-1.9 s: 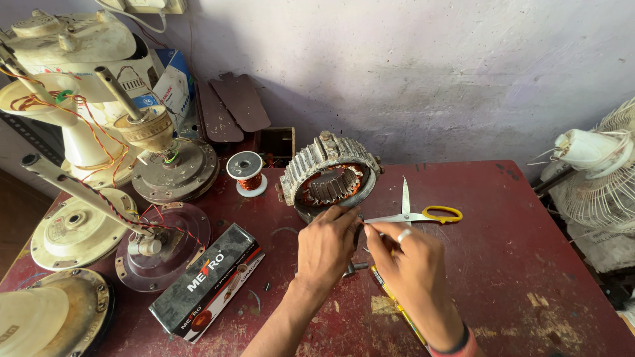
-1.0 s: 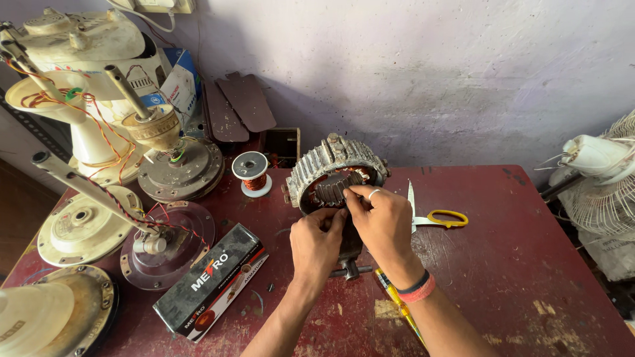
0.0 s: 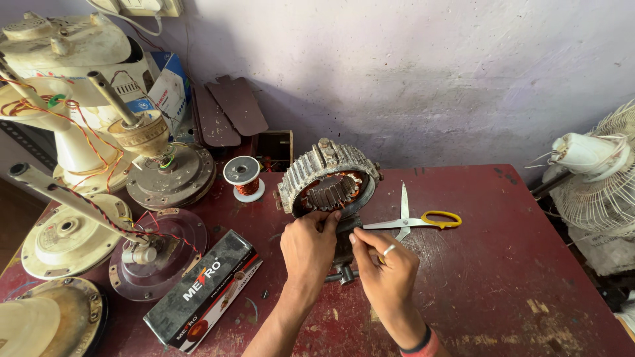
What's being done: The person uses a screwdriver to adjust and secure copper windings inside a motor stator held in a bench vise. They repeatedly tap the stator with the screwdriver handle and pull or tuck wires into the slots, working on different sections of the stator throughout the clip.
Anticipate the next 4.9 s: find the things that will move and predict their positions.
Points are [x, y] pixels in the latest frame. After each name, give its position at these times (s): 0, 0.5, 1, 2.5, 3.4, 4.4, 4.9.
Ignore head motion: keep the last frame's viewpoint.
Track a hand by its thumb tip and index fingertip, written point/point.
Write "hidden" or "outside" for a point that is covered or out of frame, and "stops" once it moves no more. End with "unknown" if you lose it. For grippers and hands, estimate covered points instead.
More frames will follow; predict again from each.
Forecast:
thin copper wire strand: [351, 228] [358, 254] [365, 275] [346, 238] hidden [342, 228] [353, 219]
left hand: [336, 212]/[330, 218] [333, 210]/[328, 215] [332, 212]/[328, 215] [338, 209]/[331, 214] [259, 196]/[269, 201] [304, 167]/[321, 171] [300, 165]/[315, 168]
right hand: [354, 238]/[356, 230] [353, 247]/[355, 236] [390, 326]/[379, 330] [349, 245]/[350, 240] [338, 194]/[337, 187] [343, 243]/[345, 236] [356, 228]/[354, 235]

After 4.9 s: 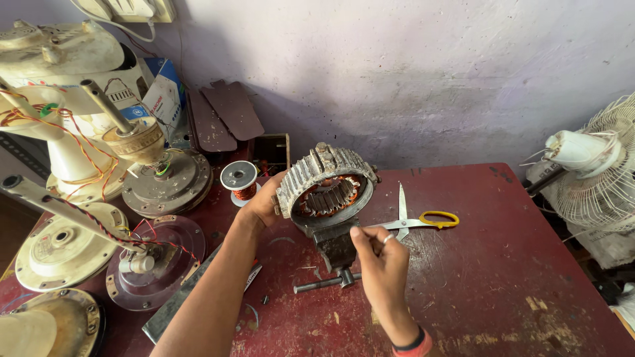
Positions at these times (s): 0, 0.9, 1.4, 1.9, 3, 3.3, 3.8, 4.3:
thin copper wire strand: [353, 224] [360, 227] [367, 234] [372, 240] [369, 239] [369, 240] [370, 250] hidden
left hand: [297, 171]/[313, 174] [307, 172]/[316, 169] [308, 174]/[318, 171] [298, 168]/[313, 168] [339, 214]/[323, 191] stops
right hand: [356, 234]/[354, 241] [366, 236]/[364, 244] [374, 244]/[371, 251] [382, 254]/[379, 261] [381, 255]/[379, 264] [381, 257]/[379, 266] [383, 273]/[380, 282] [370, 233]/[398, 194]

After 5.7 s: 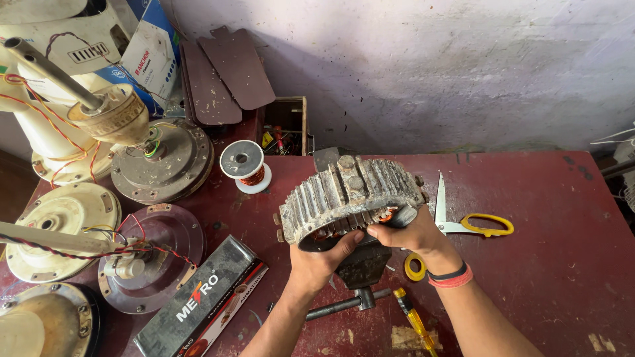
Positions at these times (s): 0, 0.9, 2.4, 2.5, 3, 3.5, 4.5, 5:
yellow-handled screwdriver: [419, 328] [419, 328] [437, 347] [433, 344] [439, 344] outside [427, 322] [433, 323]
left hand: [361, 238]/[354, 225] [363, 238]/[355, 222] [362, 244]/[345, 208] [362, 243]/[344, 208] [361, 242]/[344, 208] [363, 242]/[345, 209] [363, 242]/[346, 209] [363, 241]/[350, 216]
right hand: [375, 231]/[368, 203] [376, 231]/[370, 199] outside/[445, 351] outside/[449, 350] outside [511, 344]/[518, 339] [393, 282]/[394, 283] [394, 281]/[398, 286]

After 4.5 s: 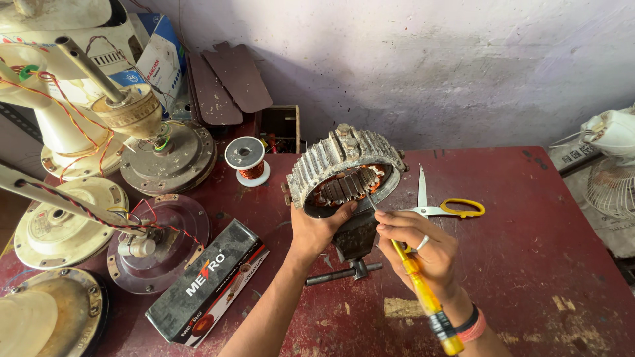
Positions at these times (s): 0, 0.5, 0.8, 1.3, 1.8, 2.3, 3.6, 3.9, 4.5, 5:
yellow-handled screwdriver: [413, 270] [415, 265] [419, 263] [425, 254] [412, 254] [391, 243] [414, 131] [393, 129] [377, 128] [395, 155]
right hand: [383, 230]/[383, 227] [383, 229]/[387, 228] [386, 227]/[390, 226] [389, 222]/[392, 221] [379, 218]/[382, 216] [368, 212]/[371, 206] [413, 114]/[378, 135] [394, 120]/[350, 144] [380, 132]/[357, 141] [387, 155]/[381, 148]

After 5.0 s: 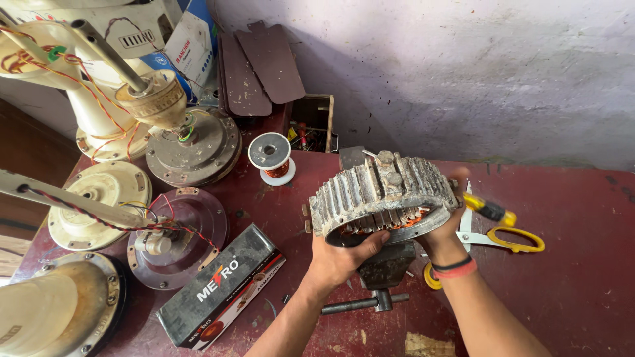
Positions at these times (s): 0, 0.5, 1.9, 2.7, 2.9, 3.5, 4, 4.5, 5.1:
yellow-handled screwdriver: [442, 188] [439, 219] [441, 227] [522, 224] [602, 220] [409, 64] [336, 109] [331, 114] [320, 134]
left hand: [388, 237]/[378, 216] [388, 240]/[381, 219] [380, 240]/[374, 222] [379, 240]/[370, 216] [376, 238]/[365, 209] [376, 238]/[364, 208] [379, 234]/[369, 213] stops
right hand: [430, 179]/[423, 166] [395, 229]/[399, 195] [395, 230]/[395, 192] [496, 218]/[470, 177] [561, 189]/[516, 154] [397, 122]/[392, 133] [349, 162]/[355, 165] [348, 166]/[359, 169] [347, 175]/[351, 174]

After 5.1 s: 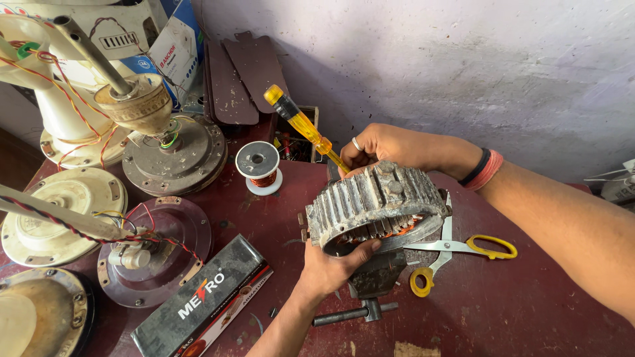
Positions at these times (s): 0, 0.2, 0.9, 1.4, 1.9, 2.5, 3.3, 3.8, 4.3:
yellow-handled screwdriver: [321, 144] [339, 126] [385, 123] [378, 122] [381, 132] [545, 153] [387, 119] [373, 122] [372, 122]
right hand: [348, 185]/[350, 184] [357, 175]/[358, 177] [381, 154]/[378, 162] [373, 156]/[371, 163] [378, 160]/[375, 166] [477, 168]/[471, 171] [373, 170]/[371, 171] [369, 179]/[363, 173] [371, 178]/[362, 173]

